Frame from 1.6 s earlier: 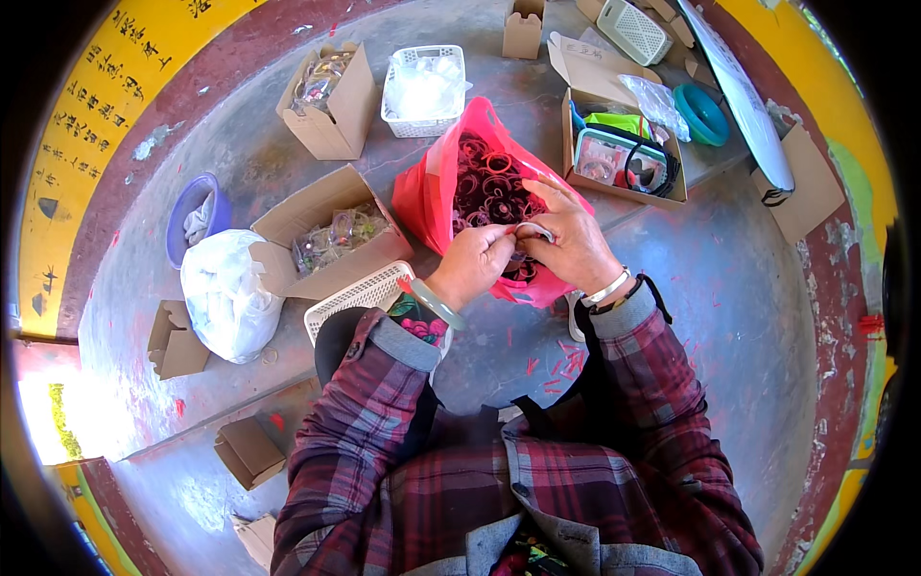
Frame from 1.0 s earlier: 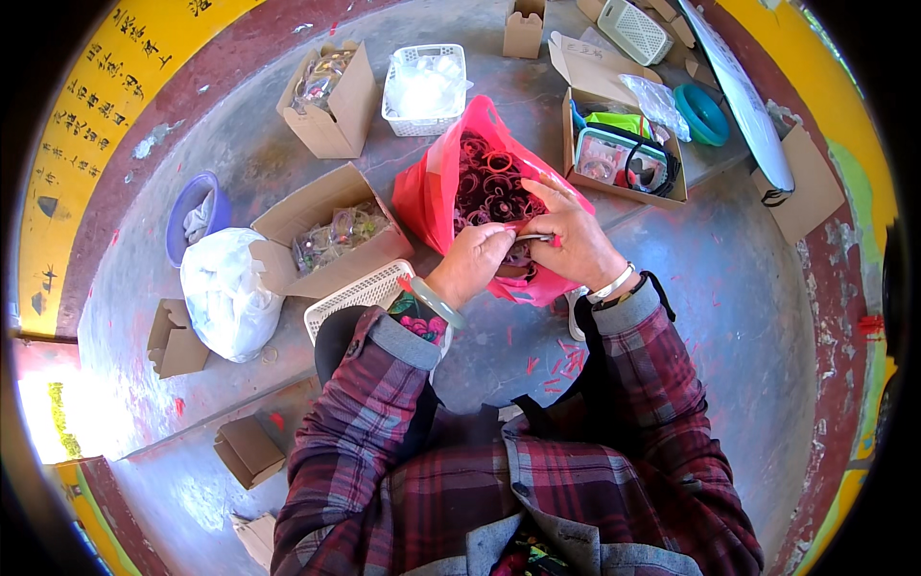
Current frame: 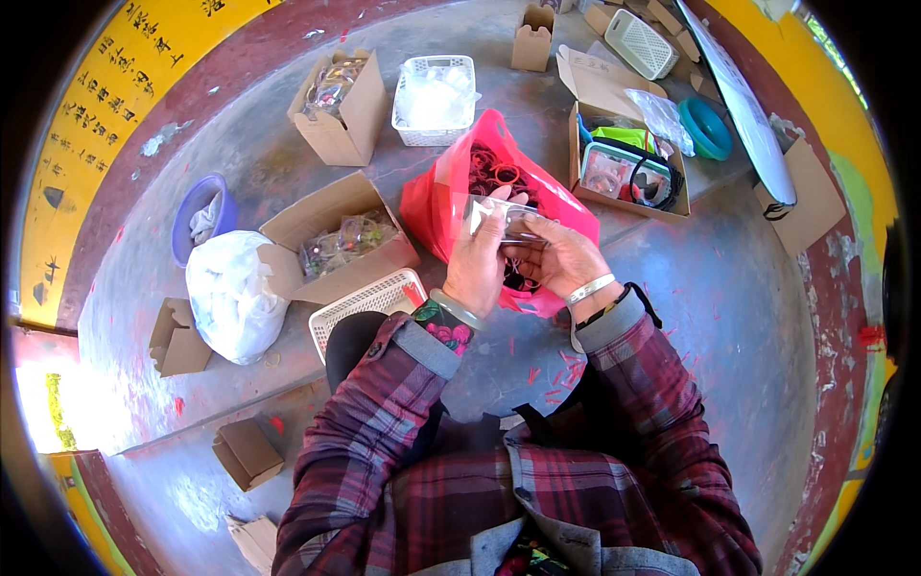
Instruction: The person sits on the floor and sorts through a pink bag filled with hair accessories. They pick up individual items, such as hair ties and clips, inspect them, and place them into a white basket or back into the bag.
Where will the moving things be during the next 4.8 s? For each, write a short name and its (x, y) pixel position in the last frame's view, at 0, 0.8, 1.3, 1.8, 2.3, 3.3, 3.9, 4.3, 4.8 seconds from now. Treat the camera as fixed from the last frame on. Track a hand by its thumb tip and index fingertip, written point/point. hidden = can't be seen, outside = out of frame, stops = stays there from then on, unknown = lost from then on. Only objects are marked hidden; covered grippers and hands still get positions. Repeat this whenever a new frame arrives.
small clear plastic packet of hair ties: (499, 220) (488, 231) (475, 228) (490, 238) (488, 238) (495, 229) (494, 231) (472, 219) (488, 211)
left hand: (498, 209)/(511, 191) (463, 195)/(496, 190) (436, 188)/(481, 184) (477, 199)/(499, 193) (481, 200)/(510, 190) (475, 201)/(494, 192) (476, 203)/(496, 198) (454, 193)/(474, 188) (459, 196)/(477, 182)
right hand: (532, 214)/(515, 221) (511, 270)/(492, 229) (503, 288)/(479, 237) (503, 275)/(487, 222) (505, 266)/(483, 227) (505, 261)/(487, 218) (514, 257)/(487, 215) (527, 247)/(503, 221) (513, 232)/(510, 225)

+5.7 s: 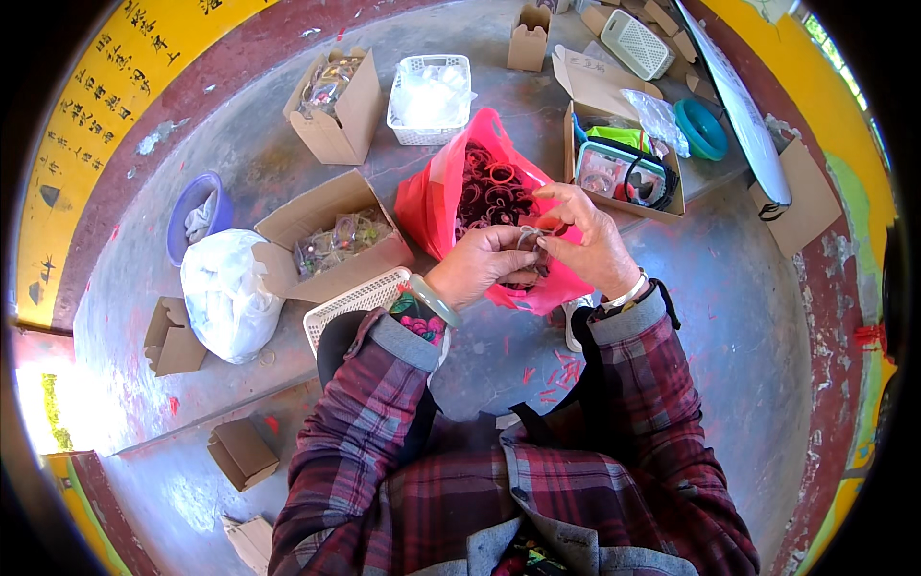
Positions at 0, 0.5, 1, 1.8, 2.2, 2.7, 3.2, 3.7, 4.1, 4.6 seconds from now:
left hand: (532, 255)/(543, 242) (523, 247)/(530, 241) (532, 253)/(539, 240) (519, 233)/(531, 230) (521, 237)/(533, 232) (509, 229)/(518, 230) (512, 230)/(523, 229) (518, 237)/(527, 235) (524, 241)/(534, 235) (517, 235)/(529, 234)
right hand: (546, 243)/(539, 195) (539, 235)/(537, 221) (540, 238)/(543, 228) (540, 240)/(534, 224) (538, 250)/(535, 238) (538, 245)/(537, 231) (539, 244)/(539, 234) (538, 253)/(543, 243) (542, 248)/(542, 243) (537, 237)/(540, 211)

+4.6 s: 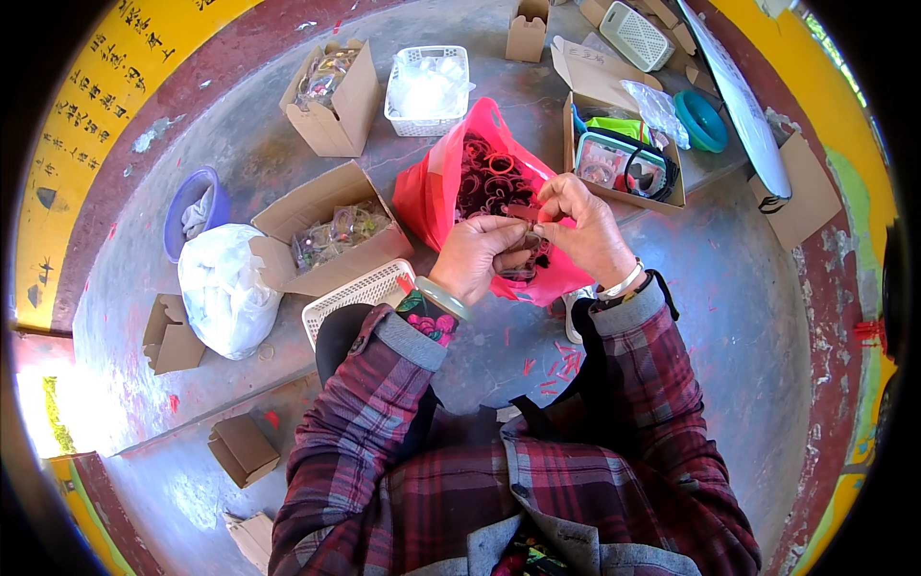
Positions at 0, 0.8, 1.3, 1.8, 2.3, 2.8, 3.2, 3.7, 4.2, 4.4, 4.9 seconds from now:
thin red adhesive backing strip: hidden (517, 206) (516, 209) (518, 207) (516, 203) (542, 175) (512, 206) hidden hidden hidden hidden
left hand: (518, 225)/(530, 225) (508, 215)/(523, 216) (505, 214)/(519, 212) (500, 207)/(515, 207) (496, 208)/(513, 206) (494, 209)/(514, 202) (507, 212)/(524, 206) (514, 227)/(531, 213) (517, 233)/(524, 226) stops
right hand: (538, 227)/(542, 201) (534, 217)/(536, 218) (534, 217)/(536, 221) (537, 213)/(533, 212) (539, 206)/(535, 208) (560, 189)/(557, 181) (530, 218)/(527, 206) (529, 223)/(526, 210) (533, 230)/(533, 218) stops

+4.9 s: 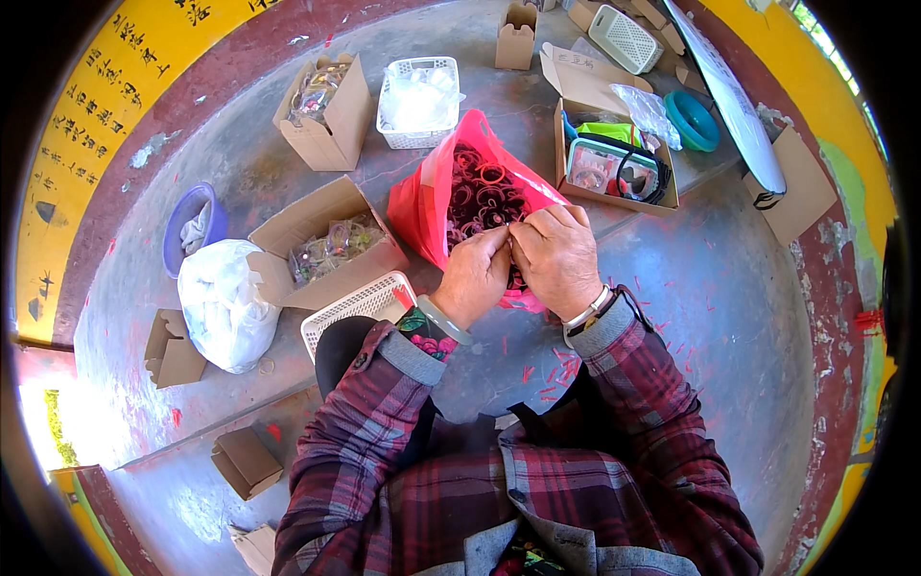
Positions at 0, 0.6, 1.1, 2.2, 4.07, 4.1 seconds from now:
small clear plastic packet of hair ties: (515, 265) (515, 267) (507, 258) hidden (501, 247) (499, 238)
left hand: (506, 244)/(514, 235) (509, 241)/(514, 235) (504, 232)/(508, 228) (508, 248)/(518, 217) (483, 214)/(498, 210) (483, 211)/(498, 207)
right hand: (521, 244)/(519, 230) (522, 236)/(520, 228) (519, 233)/(517, 219) (520, 235)/(525, 232) (670, 294)/(671, 293) (672, 301)/(673, 300)

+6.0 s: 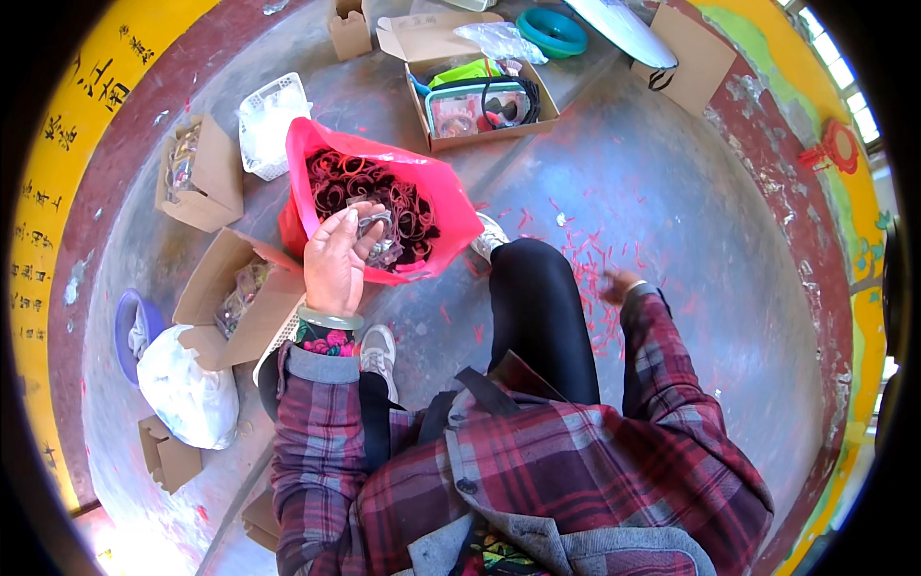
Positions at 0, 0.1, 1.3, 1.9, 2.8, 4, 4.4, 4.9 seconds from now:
right hand: (606, 255)/(599, 263) (603, 261)/(599, 270) (369, 208)/(365, 206) (373, 213)/(370, 209) (376, 215)/(360, 210) (393, 199)/(374, 195) (363, 216)/(361, 206) (366, 215)/(367, 209)

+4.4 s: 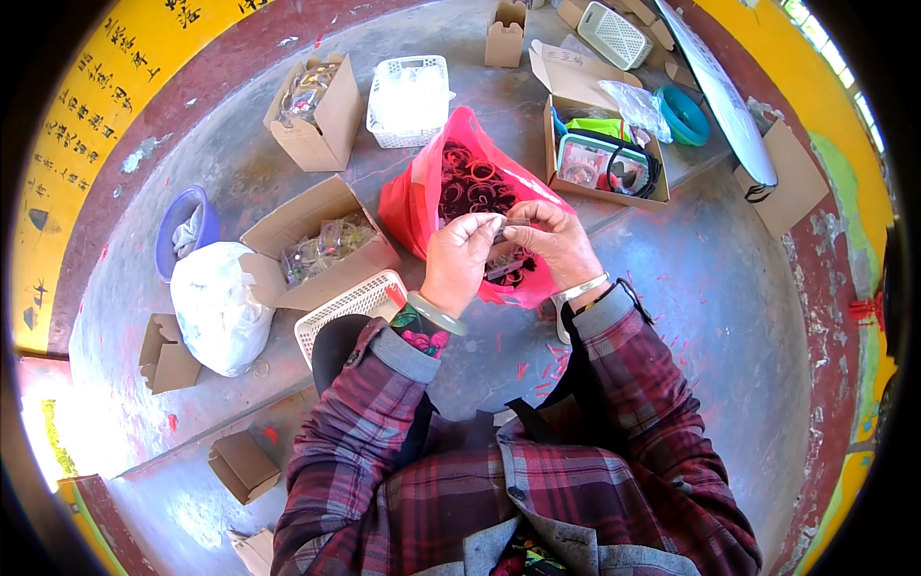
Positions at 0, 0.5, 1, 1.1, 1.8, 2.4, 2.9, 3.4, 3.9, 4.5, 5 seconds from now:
left hand: (494, 223)/(503, 219) (500, 226)/(509, 219) (495, 219)/(509, 220) (495, 219)/(509, 222) (500, 226)/(506, 226) (502, 230)/(513, 216) (491, 223)/(505, 210) (509, 235)/(510, 237) (507, 232)/(509, 234) stops
right hand: (510, 229)/(510, 218) (514, 230)/(516, 224) (526, 225)/(523, 226) (527, 225)/(524, 226) (523, 227)/(522, 228) (523, 226)/(519, 229) (531, 219)/(522, 222) (521, 229)/(521, 231) stops

